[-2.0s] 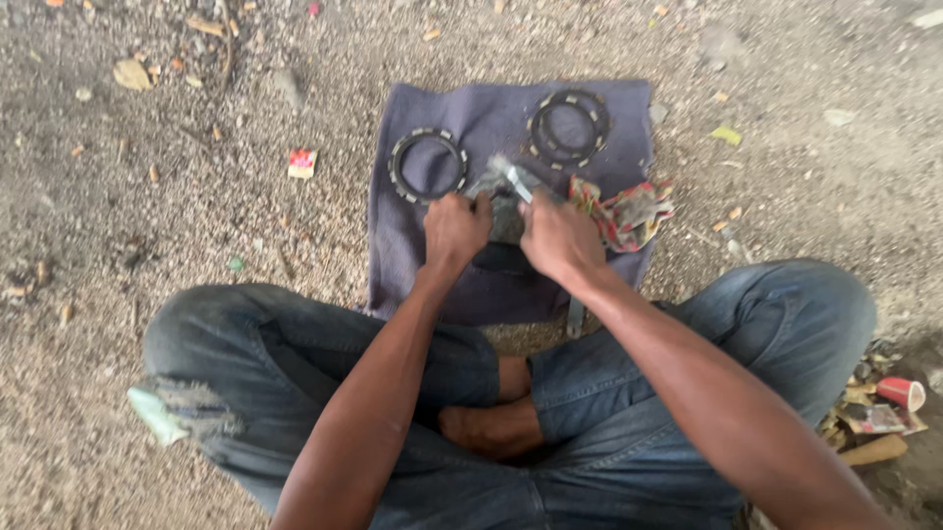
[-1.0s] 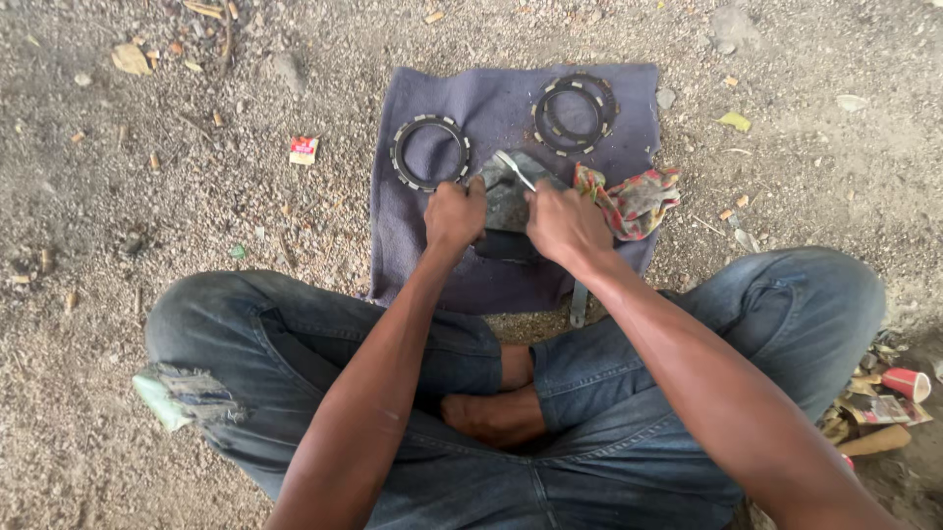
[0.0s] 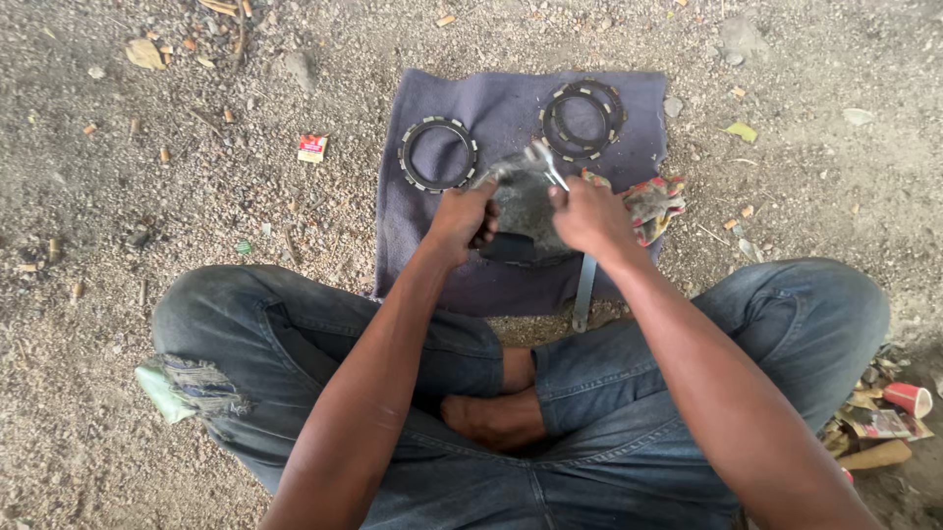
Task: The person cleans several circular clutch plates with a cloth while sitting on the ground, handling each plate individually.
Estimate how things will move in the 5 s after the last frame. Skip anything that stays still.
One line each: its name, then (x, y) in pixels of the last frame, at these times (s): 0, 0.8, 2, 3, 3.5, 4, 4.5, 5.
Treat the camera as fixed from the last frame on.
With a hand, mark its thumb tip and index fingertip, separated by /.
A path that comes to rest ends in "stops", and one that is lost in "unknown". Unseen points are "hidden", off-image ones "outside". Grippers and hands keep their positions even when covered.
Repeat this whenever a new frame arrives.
silver wrench: (560, 181) (611, 199) stops
thin dark metal valve rod: (495, 187) (491, 194) (497, 185) (508, 185) (500, 187) (504, 185) (508, 183) (515, 184)
dark flat abrasive stone: (507, 247) (524, 230) (537, 184) (548, 181) (533, 185) (517, 205) (527, 192) (541, 187)
left hand: (492, 177)/(491, 211) (502, 187)/(496, 179) (473, 150)/(496, 167) (499, 161)/(511, 161) (481, 147)/(509, 164) (492, 154)/(511, 175) (488, 151)/(511, 174) (500, 154)/(516, 177)
right hand: (556, 191)/(569, 202) (518, 246)/(522, 228) (532, 183)/(530, 173) (539, 180)/(537, 169) (528, 186)/(531, 171) (510, 213)/(507, 192) (522, 199)/(519, 178) (542, 190)/(529, 179)

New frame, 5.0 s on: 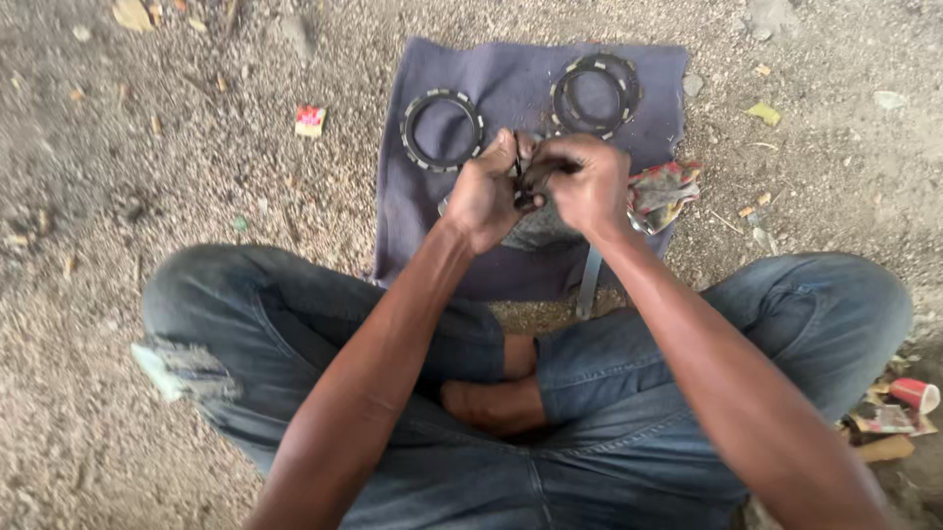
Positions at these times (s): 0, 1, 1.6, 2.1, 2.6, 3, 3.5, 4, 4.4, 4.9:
dark flat abrasive stone: (547, 169) (520, 194) (548, 165) (536, 180) (529, 193) (541, 182) (536, 183) (530, 185) (523, 194) (543, 171)
left hand: (503, 133)/(520, 158) (494, 122)/(521, 149) (497, 136)/(527, 148) (504, 142)/(537, 145) (507, 141)/(538, 140) (500, 138)/(531, 141) (499, 137)/(527, 143) (496, 134)/(522, 141) (500, 134)/(525, 146) (487, 130)/(515, 146)
right hand: (548, 173)/(535, 161) (533, 193)/(522, 175) (528, 169)/(533, 155) (545, 181)/(529, 159) (543, 194)/(526, 175) (546, 183)/(529, 170) (536, 186)/(528, 169) (528, 184)/(515, 177) (532, 197)/(513, 183) (521, 183)/(527, 163)

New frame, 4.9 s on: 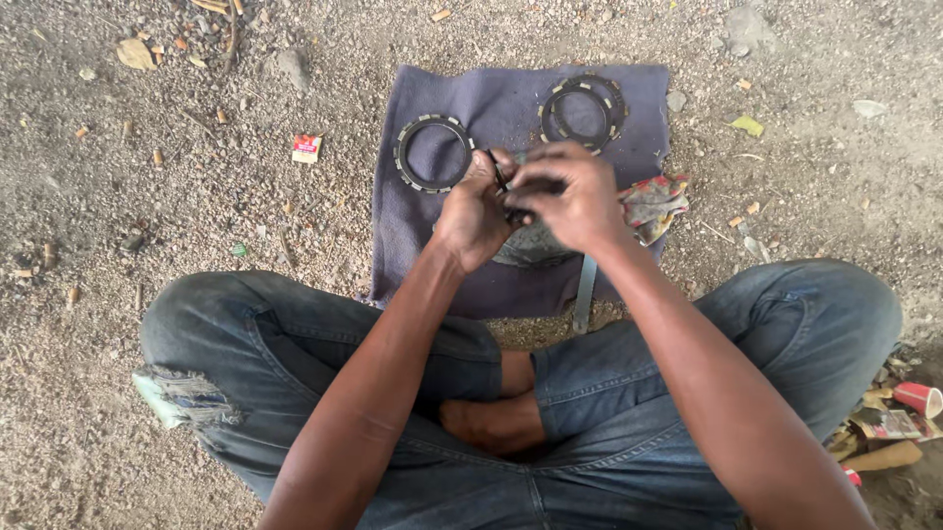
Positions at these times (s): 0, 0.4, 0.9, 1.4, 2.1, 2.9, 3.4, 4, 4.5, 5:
dark flat abrasive stone: (533, 188) (504, 223) (503, 219) (497, 226) (504, 213) (499, 219) (501, 217) (502, 207) (521, 190) (495, 216)
left hand: (478, 150)/(506, 165) (477, 149)/(506, 171) (470, 144)/(503, 160) (470, 147)/(509, 159) (479, 149)/(516, 165) (476, 138)/(522, 138) (476, 143)/(520, 144) (467, 148)/(511, 146) (478, 156)/(515, 159) (463, 147)/(498, 159)
right hand: (513, 200)/(517, 181) (522, 219)/(504, 205) (521, 214)/(500, 201) (517, 217)/(498, 204) (520, 208)/(507, 195) (517, 212)/(497, 196) (511, 216)/(500, 201) (497, 217)/(499, 197) (501, 190)/(508, 176) (472, 242)/(493, 203)

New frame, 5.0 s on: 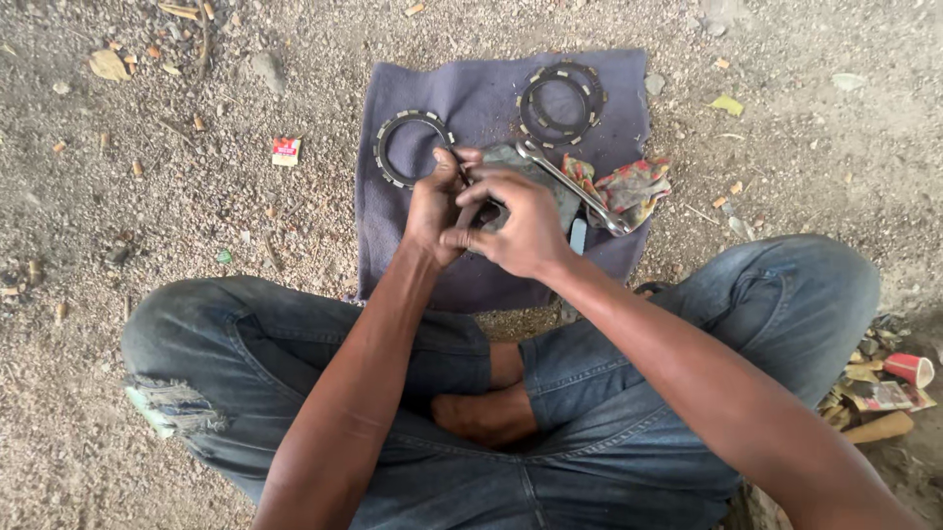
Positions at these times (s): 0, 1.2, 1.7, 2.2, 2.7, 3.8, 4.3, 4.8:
dark flat abrasive stone: (470, 215) (486, 189) (485, 187) (485, 186) (477, 201) (483, 200) (483, 191) (481, 199)
left hand: (437, 148)/(473, 157) (460, 154)/(484, 159) (454, 150)/(485, 162) (458, 147)/(485, 158) (446, 150)/(478, 158) (455, 151)/(480, 159) (448, 148)/(481, 163) (449, 156)/(475, 162)
right hand: (448, 242)/(468, 202) (459, 208)/(481, 180) (461, 206)/(485, 173) (462, 207)/(484, 175) (458, 223)/(479, 195) (458, 232)/(483, 192) (459, 218)/(480, 177) (459, 227)/(479, 196)

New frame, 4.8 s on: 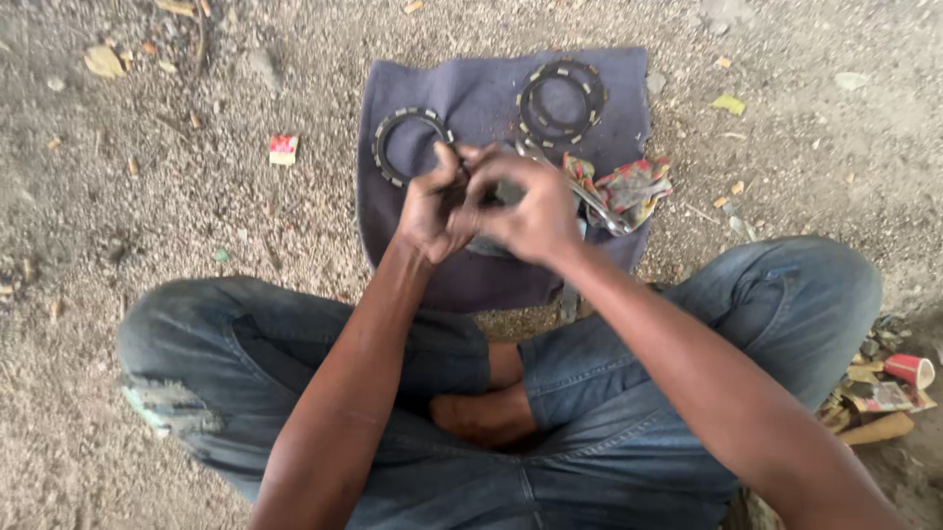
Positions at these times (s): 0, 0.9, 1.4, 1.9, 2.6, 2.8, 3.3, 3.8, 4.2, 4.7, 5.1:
thin dark metal valve rod: (463, 171) (460, 181) (466, 180) (475, 191) (471, 214) (473, 208) (479, 205) (478, 205) (484, 209) stops
dark flat abrasive stone: (476, 197) (544, 156) (512, 184) (513, 201) (530, 169) (510, 187) (517, 189) (502, 202) (518, 191) (505, 210) (517, 191)
left hand: (444, 154)/(471, 159) (417, 133)/(454, 164) (441, 145)/(465, 166) (474, 168)/(464, 172) (448, 207)/(459, 213) (452, 210)/(463, 205) (446, 213)/(474, 198) (458, 211)/(478, 194) (462, 208)/(481, 199) stops
right hand: (454, 225)/(474, 194) (509, 160)/(509, 163) (479, 199)/(481, 189) (495, 215)/(497, 196) (502, 198)/(497, 180) (491, 212)/(484, 197) (500, 211)/(495, 194) (504, 211)/(494, 203) (511, 196)/(501, 191) (512, 219)/(499, 216) (508, 201)/(503, 192)

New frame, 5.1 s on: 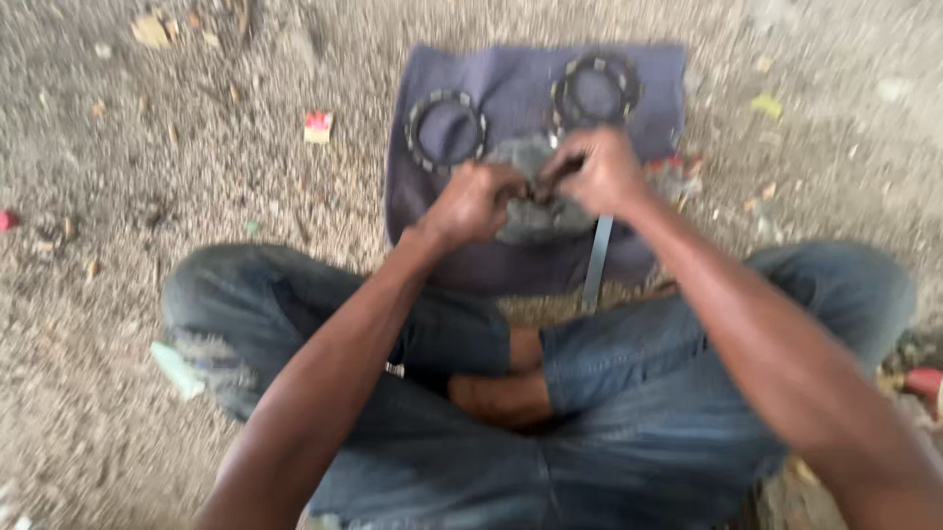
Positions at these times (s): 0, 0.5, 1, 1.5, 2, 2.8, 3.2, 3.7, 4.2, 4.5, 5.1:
dark flat abrasive stone: (557, 177) (561, 177) (550, 176) (550, 185) (554, 176) (554, 177) (535, 202) (532, 200) (532, 207) (540, 199) (553, 168)
left hand: (503, 193)/(523, 187) (508, 189)/(522, 183) (495, 185)/(518, 178) (498, 186)/(524, 180) (499, 183)/(520, 180) (500, 188)/(519, 182) (498, 183)/(518, 175) (495, 184)/(515, 175) (493, 189)/(512, 178) (495, 183)/(513, 177) (494, 201)/(491, 193)
right hand: (546, 186)/(542, 176) (550, 186)/(543, 177) (542, 185)/(533, 175) (537, 193)/(533, 180) (542, 182)/(536, 171) (539, 182)/(537, 175) (548, 200)/(530, 192) (549, 200)/(529, 189) (548, 206)/(529, 198) (556, 199)/(536, 188) (545, 157)/(555, 126)

